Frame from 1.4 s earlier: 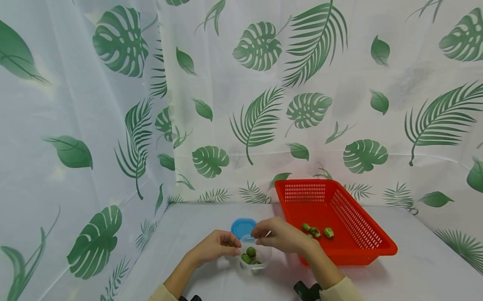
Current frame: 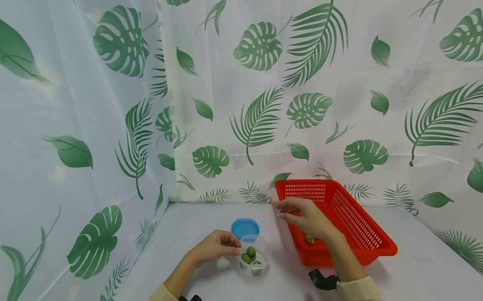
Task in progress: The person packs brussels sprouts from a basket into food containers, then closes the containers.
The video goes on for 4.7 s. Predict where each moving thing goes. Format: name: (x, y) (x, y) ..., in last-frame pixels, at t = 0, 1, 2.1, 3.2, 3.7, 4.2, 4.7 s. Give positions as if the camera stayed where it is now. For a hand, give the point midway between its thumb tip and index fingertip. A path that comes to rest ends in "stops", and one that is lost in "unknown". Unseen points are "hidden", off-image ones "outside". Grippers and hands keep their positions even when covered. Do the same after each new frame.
right hand: (284, 211) (296, 209) (307, 221) (314, 238) unknown

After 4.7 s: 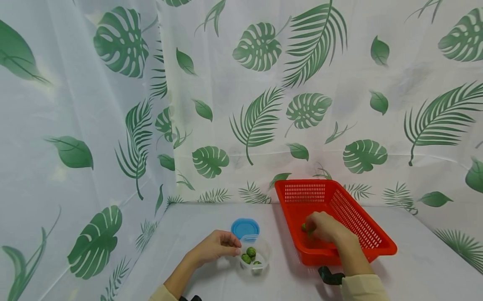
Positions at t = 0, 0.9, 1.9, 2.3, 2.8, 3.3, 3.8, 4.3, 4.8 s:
green brussels sprout: (309, 233) (299, 215) (284, 209) (279, 211) (271, 217) (264, 223) (261, 231) (260, 236) (259, 241)
right hand: (312, 233) (304, 216) (291, 208) (286, 211) (278, 215) (271, 223) (267, 231) (266, 236) (265, 242)

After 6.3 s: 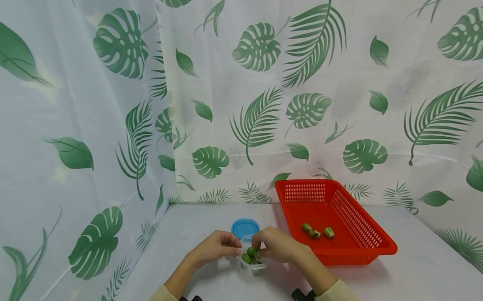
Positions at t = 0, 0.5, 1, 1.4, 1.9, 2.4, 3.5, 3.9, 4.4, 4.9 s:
right hand: (262, 254) (263, 255) (264, 255) (264, 255) (261, 248) (262, 235) (276, 200) (285, 192) (298, 190) (301, 192)

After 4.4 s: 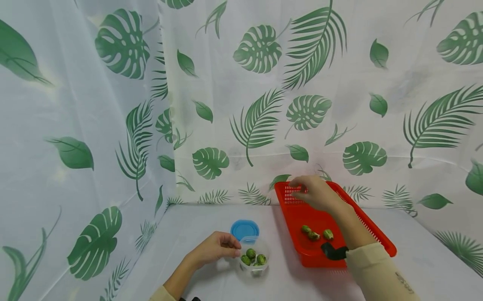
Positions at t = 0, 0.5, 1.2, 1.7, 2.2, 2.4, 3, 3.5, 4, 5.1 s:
right hand: (298, 191) (301, 194) (303, 197) (304, 201) (305, 208) (306, 211) (310, 218) (310, 224) stops

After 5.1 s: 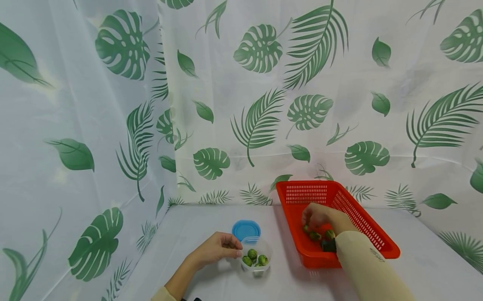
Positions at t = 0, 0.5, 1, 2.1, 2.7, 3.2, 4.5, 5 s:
green brussels sprout: (306, 228) (306, 225) (302, 215) (300, 198) (296, 192) (291, 185) (271, 178) (264, 183)
right hand: (313, 227) (312, 223) (307, 215) (305, 198) (302, 191) (298, 185) (278, 179) (272, 185)

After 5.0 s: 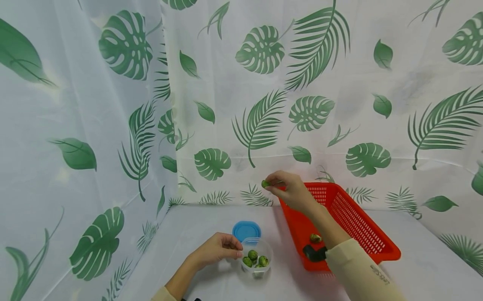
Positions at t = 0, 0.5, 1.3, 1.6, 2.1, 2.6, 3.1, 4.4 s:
green brussels sprout: (265, 184) (261, 190) (253, 199) (253, 207) (252, 216) (252, 223) (254, 230) (256, 244)
right hand: (273, 186) (269, 191) (262, 201) (260, 210) (260, 219) (260, 225) (261, 231) (263, 245)

